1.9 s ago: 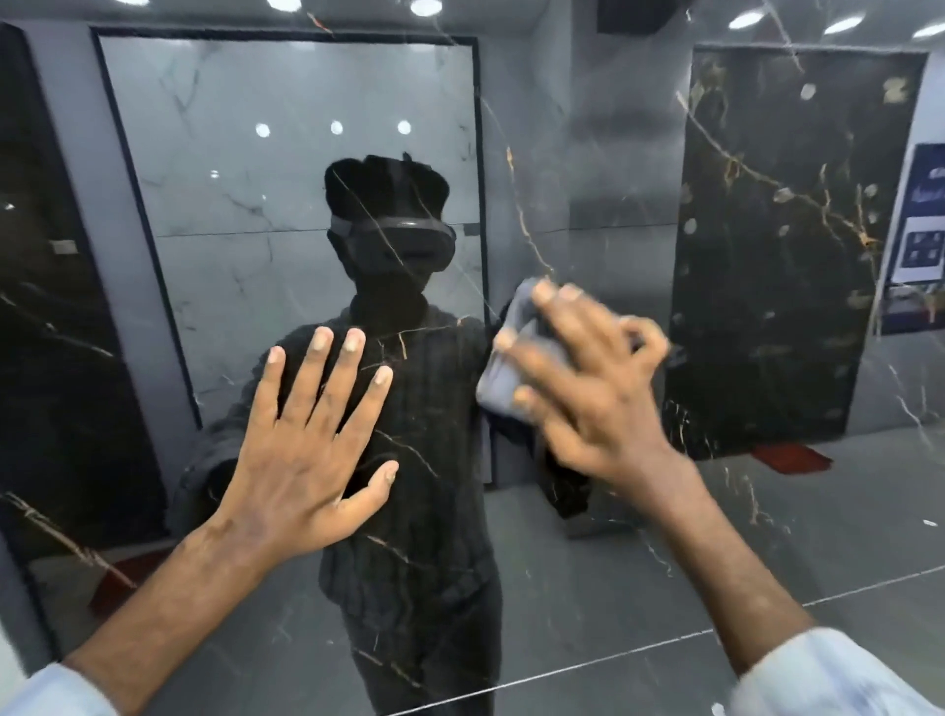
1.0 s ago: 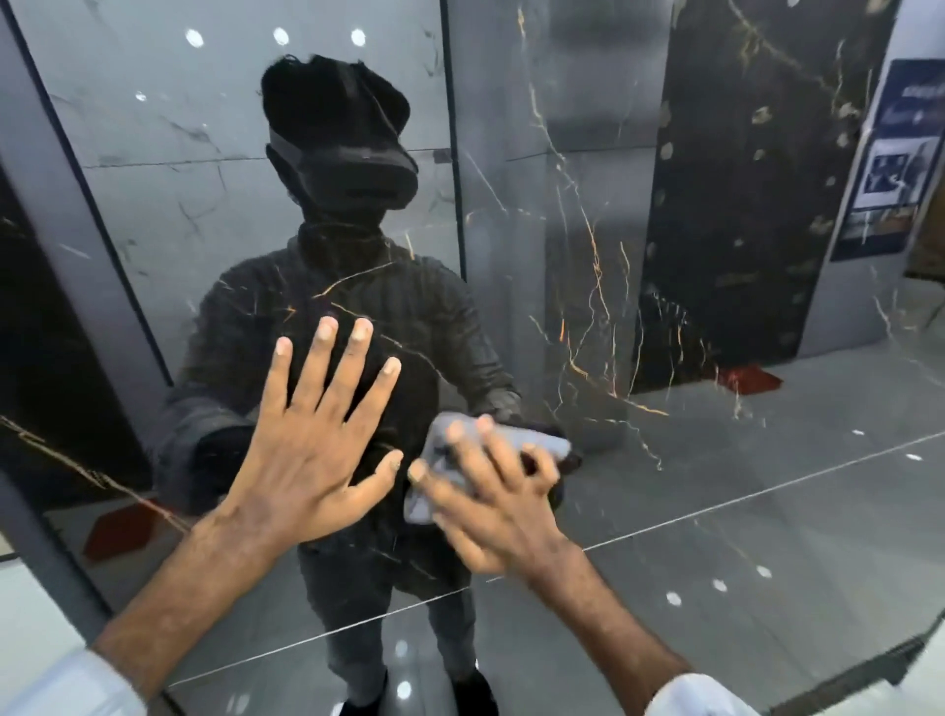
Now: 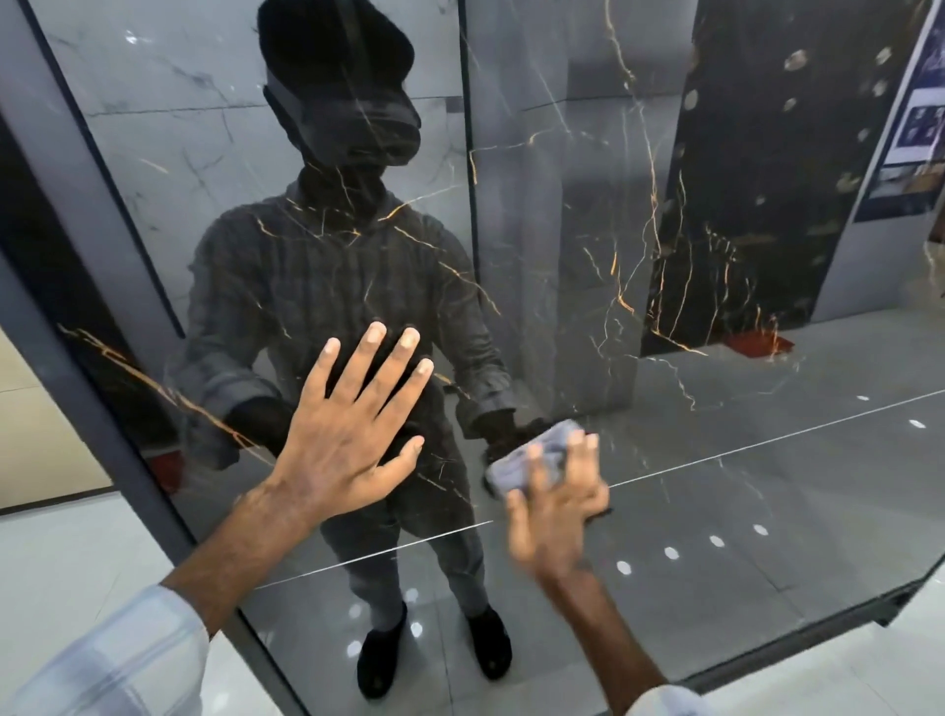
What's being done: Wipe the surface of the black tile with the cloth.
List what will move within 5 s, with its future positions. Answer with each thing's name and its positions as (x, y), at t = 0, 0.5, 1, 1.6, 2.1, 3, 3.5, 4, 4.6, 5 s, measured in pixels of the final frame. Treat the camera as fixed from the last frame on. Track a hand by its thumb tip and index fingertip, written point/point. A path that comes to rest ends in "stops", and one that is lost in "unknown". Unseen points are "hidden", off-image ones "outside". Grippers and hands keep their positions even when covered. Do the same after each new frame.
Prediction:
folded grey-blue cloth: (540, 462) (582, 393) (608, 256) (577, 153) outside outside outside outside outside outside
left hand: (411, 423)/(414, 348) (416, 429)/(417, 351) (391, 378)/(380, 296) (329, 272)/(270, 161) (258, 124)/outside outside outside outside outside outside
right hand: (515, 479)/(531, 434) (542, 418)/(565, 371) (575, 281)/(593, 220) (540, 175)/(575, 93) outside outside outside unknown

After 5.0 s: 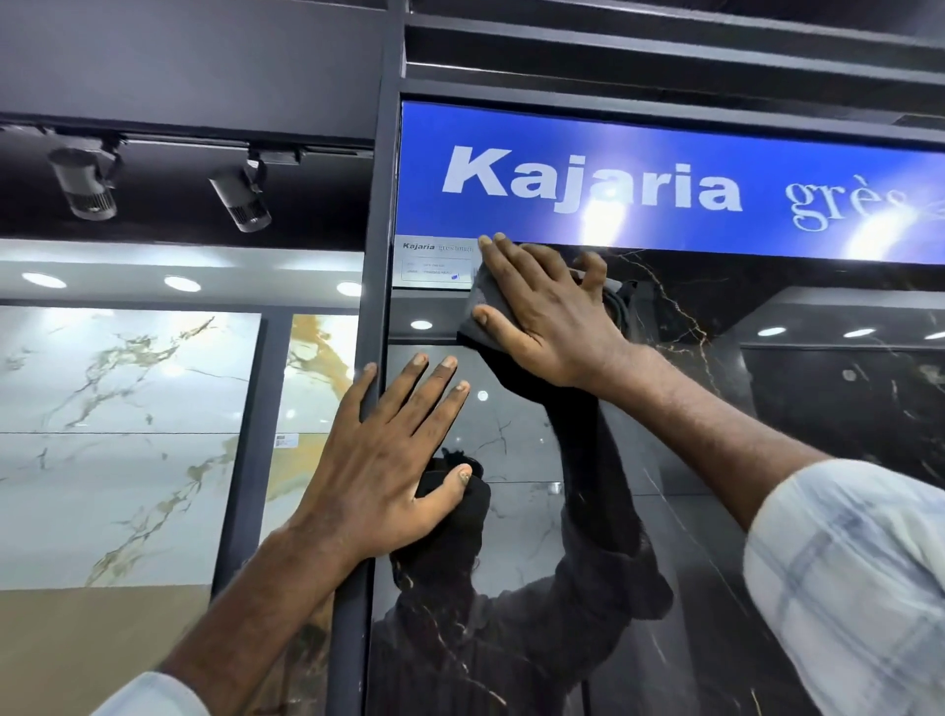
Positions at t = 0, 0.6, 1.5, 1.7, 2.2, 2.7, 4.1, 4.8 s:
folded grey-blue cloth: (505, 298) (573, 255) (576, 327) (565, 385) (547, 527) (605, 573) outside outside
left hand: (457, 462)/(450, 380) (457, 462)/(447, 384) (449, 490)/(437, 407) (452, 538)/(434, 445) (446, 637)/(430, 528) (452, 695)/(432, 571) outside outside
right hand: (484, 305)/(488, 243) (551, 241)/(577, 197) (568, 336)/(565, 290) (532, 416)/(540, 355) (507, 557)/(487, 479) (587, 620)/(561, 539) outside outside

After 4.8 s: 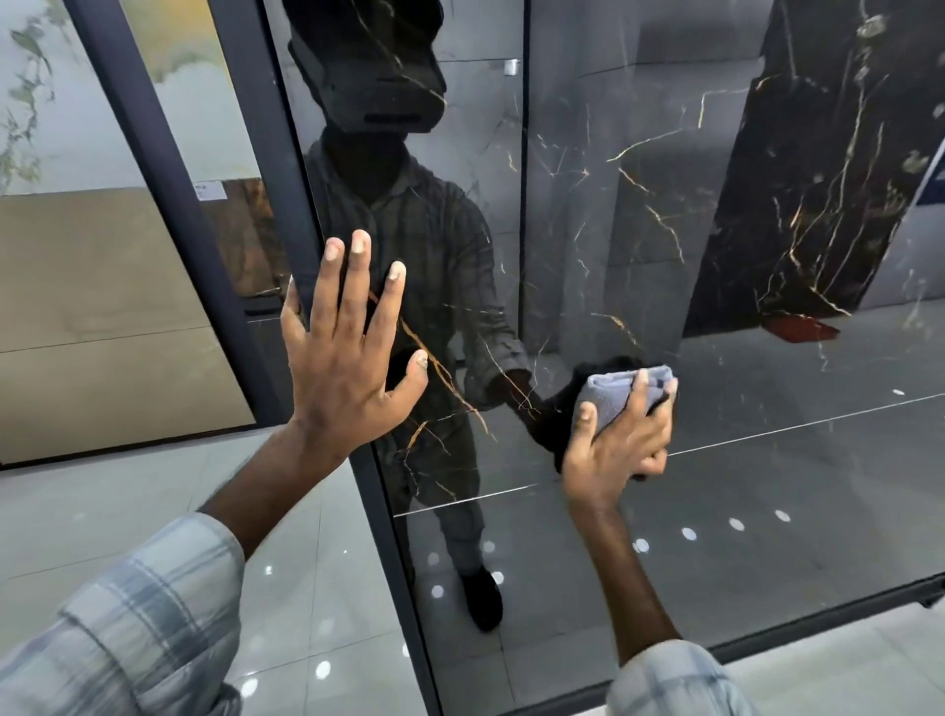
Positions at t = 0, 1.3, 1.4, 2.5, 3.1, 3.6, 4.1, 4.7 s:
folded grey-blue cloth: (620, 402) (432, 423) (462, 352) (406, 352) (402, 189) (358, 131) outside outside
left hand: (414, 339)/(384, 259) (358, 301)/(319, 219) (357, 299)/(313, 219) (332, 297)/(273, 191) (355, 324)/(273, 194) (354, 274)/(245, 85) (338, 157)/outside (311, 37)/outside
right hand: (589, 397)/(639, 369) (434, 441)/(390, 416) (431, 388)/(418, 338) (398, 374)/(358, 332) (363, 257)/(347, 178) (344, 206)/(280, 118) outside outside

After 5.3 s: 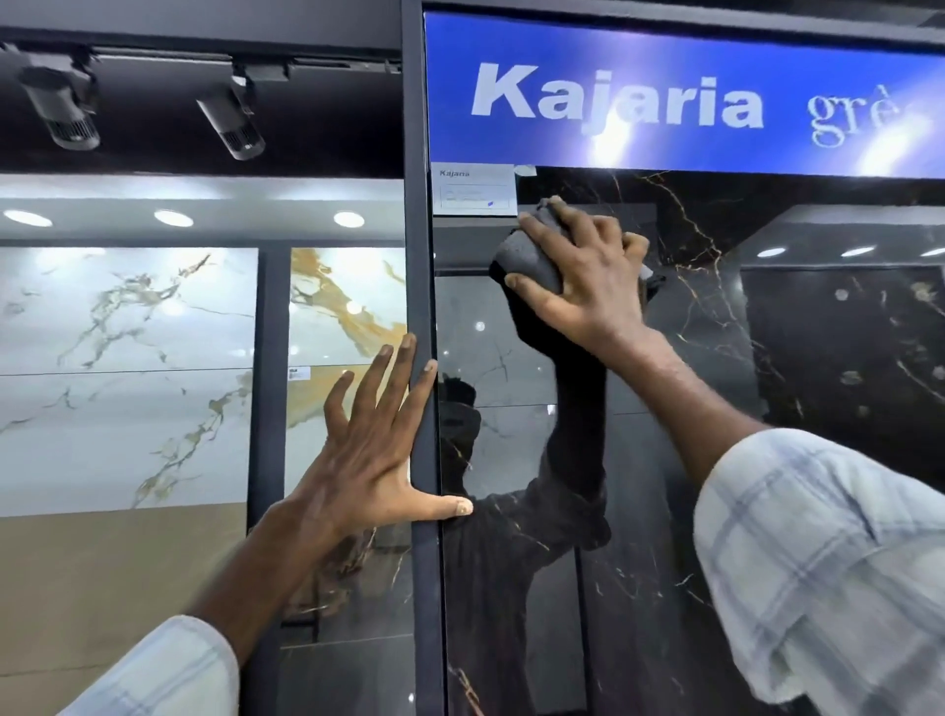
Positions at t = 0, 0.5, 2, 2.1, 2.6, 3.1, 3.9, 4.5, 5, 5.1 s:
folded grey-blue cloth: (549, 254) (492, 347) outside outside outside outside outside outside outside outside
left hand: (472, 504)/(427, 357) (473, 502)/(425, 366) outside outside outside outside outside outside outside outside
right hand: (502, 284)/(516, 223) (465, 386)/(450, 317) outside outside outside outside outside outside outside outside

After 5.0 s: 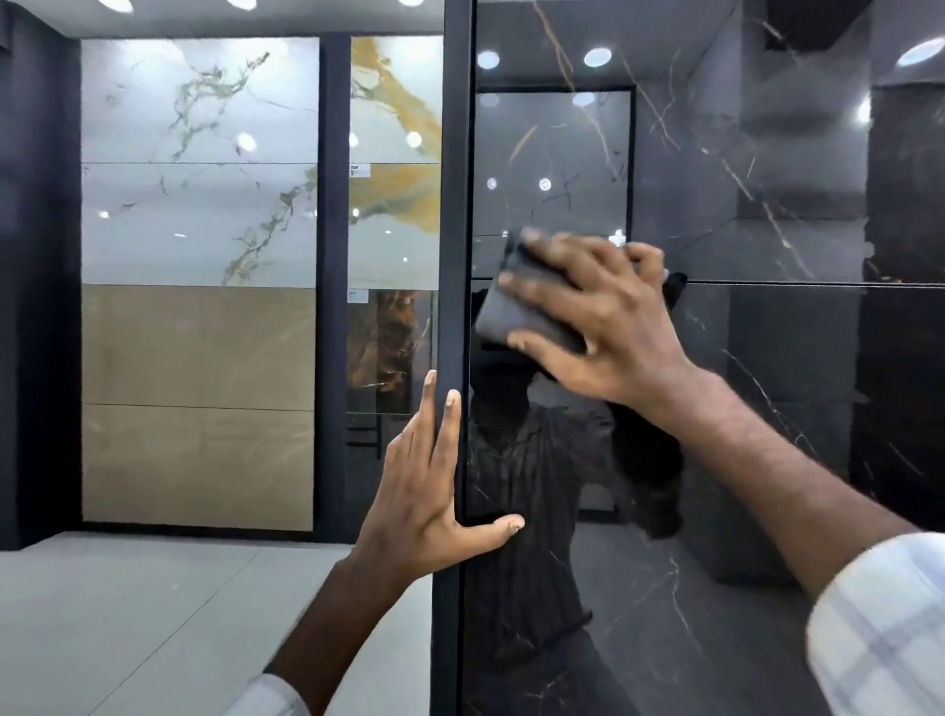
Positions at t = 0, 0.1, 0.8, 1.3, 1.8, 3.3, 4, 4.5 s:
folded grey-blue cloth: (539, 298) (500, 324) (615, 341) (533, 604) (543, 699) outside outside outside
left hand: (518, 518)/(448, 388) (520, 515)/(450, 384) (504, 555)/(447, 455) (449, 610)/(430, 522) (471, 599)/(440, 510) outside outside outside
right hand: (510, 332)/(509, 277) (481, 350)/(475, 292) (558, 407)/(570, 347) (506, 642)/(487, 585) (545, 705)/(521, 656) outside outside outside

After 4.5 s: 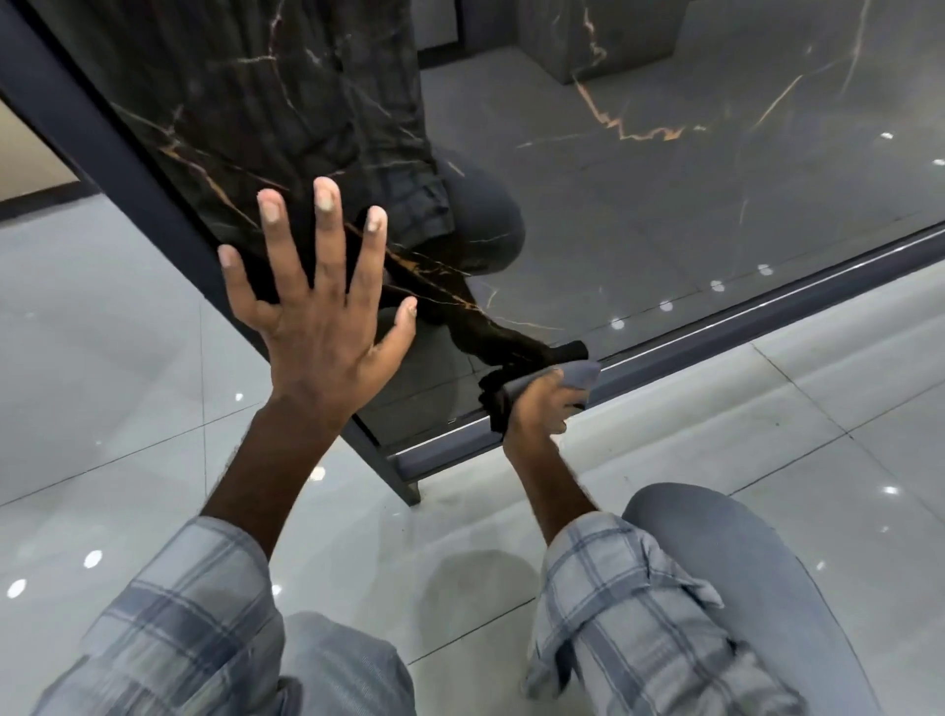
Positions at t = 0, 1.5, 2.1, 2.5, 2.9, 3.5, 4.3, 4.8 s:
folded grey-blue cloth: (543, 387) outside outside hidden hidden hidden hidden hidden
left hand: (400, 288)/(353, 203) (298, 41)/outside (326, 38)/outside unknown
right hand: (557, 370)/(583, 392) outside outside unknown

